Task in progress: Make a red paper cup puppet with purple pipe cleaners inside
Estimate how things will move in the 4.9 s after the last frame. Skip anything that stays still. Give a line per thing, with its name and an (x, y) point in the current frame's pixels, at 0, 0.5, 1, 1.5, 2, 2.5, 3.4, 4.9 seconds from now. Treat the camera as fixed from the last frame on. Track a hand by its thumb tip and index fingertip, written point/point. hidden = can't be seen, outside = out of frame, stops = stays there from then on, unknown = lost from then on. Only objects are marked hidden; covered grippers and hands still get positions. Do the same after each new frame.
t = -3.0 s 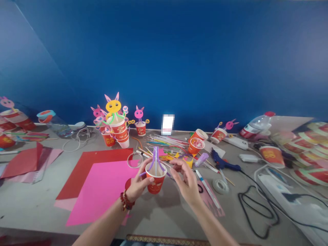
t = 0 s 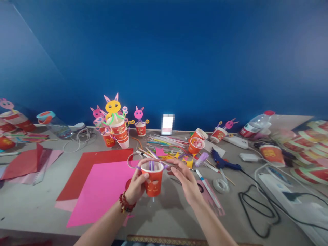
red paper cup: (153, 178) (149, 176) (151, 177) (151, 177) (152, 176) (154, 179) (167, 193) (157, 187)
purple pipe cleaners: (152, 165) (148, 163) (149, 166) (150, 165) (151, 163) (152, 163) (170, 178) (160, 170)
left hand: (149, 173)/(151, 160) (145, 171)/(147, 157) (154, 181)/(151, 158) stops
right hand: (170, 170)/(166, 165) (151, 192)/(149, 192) (151, 194)/(151, 197) (152, 193)/(151, 194) (155, 194)/(154, 189) (161, 193)/(162, 186) (168, 153)/(165, 152) (132, 147)/(130, 144)

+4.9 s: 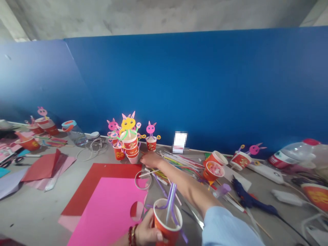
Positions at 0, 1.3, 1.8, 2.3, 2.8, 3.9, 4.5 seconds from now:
red paper cup: (167, 222) outside (172, 233) (177, 222) (187, 225) (165, 180) (160, 179)
purple pipe cleaners: (171, 200) (174, 232) (173, 225) (174, 208) (175, 193) hidden hidden
left hand: (160, 242)/(173, 215) outside/(178, 226) outside/(176, 216) (175, 227)/(179, 208) outside/(186, 213) (173, 198)/(174, 198) (170, 194)/(172, 197)
right hand: (141, 163)/(140, 159) (179, 235)/(176, 232) (171, 227)/(171, 233) (173, 198)/(174, 200) (181, 202)/(182, 202) (190, 213)/(187, 210) (188, 214)/(186, 212)

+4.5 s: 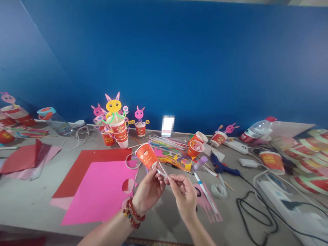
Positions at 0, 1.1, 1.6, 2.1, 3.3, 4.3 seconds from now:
left hand: (157, 167)/(158, 169) (159, 169)/(158, 167) (159, 170)/(159, 168) (158, 170)/(156, 169) (160, 173)/(159, 173) (160, 169)/(161, 167)
right hand: (171, 180)/(170, 179) (166, 184)/(166, 184) (168, 184)/(167, 186) (172, 185)/(172, 192) (228, 172)/(218, 162) unknown

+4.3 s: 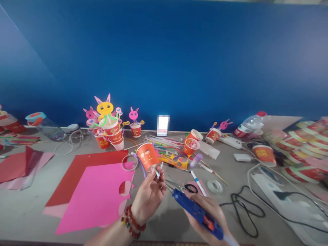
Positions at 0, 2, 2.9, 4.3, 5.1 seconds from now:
red paper cup: (148, 156) (145, 157) (148, 159) (146, 157) (143, 162)
blue hot glue gun: hidden (185, 206) (220, 159) (216, 161) (216, 161)
left hand: (155, 169)/(157, 167) (154, 169)/(156, 169) (155, 172)/(155, 169) (155, 172)/(157, 171) (153, 175)/(155, 173)

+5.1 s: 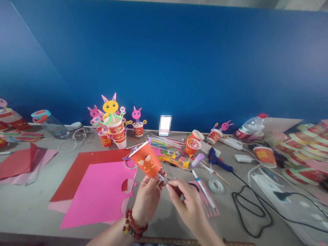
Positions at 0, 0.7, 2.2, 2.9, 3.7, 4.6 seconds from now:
red paper cup: (147, 160) (149, 159) (153, 155) (153, 156) (168, 175) (168, 183)
purple pipe cleaners: hidden hidden hidden hidden (167, 169) (169, 176)
left hand: (157, 173)/(158, 171) (158, 173)/(160, 172) (163, 176)/(163, 172) (163, 175)/(164, 170) (165, 199)/(161, 171) (165, 199)/(167, 177)
right hand: (168, 186)/(166, 189) (166, 186)/(169, 187) (167, 184)/(168, 193) (167, 186)/(169, 196) (168, 188)/(172, 166) (172, 170)/(175, 171)

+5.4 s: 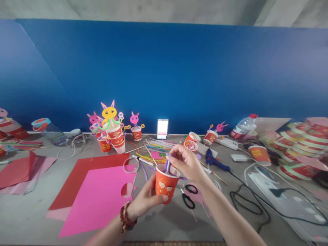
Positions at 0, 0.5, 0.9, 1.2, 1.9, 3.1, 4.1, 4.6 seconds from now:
red paper cup: (166, 184) (165, 188) (166, 187) (166, 189) (158, 184) (156, 187) stops
purple pipe cleaners: (168, 167) (167, 168) (167, 169) (168, 167) (156, 166) (156, 172) (157, 171) (159, 172)
left hand: (168, 197)/(168, 175) (167, 200)/(166, 174) (168, 194)/(166, 174) (169, 197)/(166, 178) (161, 195)/(160, 176) (158, 199)/(157, 180) stops
right hand: (167, 156)/(170, 157) (167, 158)/(170, 158) (166, 161)/(170, 160) (163, 167)/(169, 166) (172, 184)/(174, 182) (175, 185)/(173, 183) (174, 183)/(171, 182) (172, 183)/(171, 181)

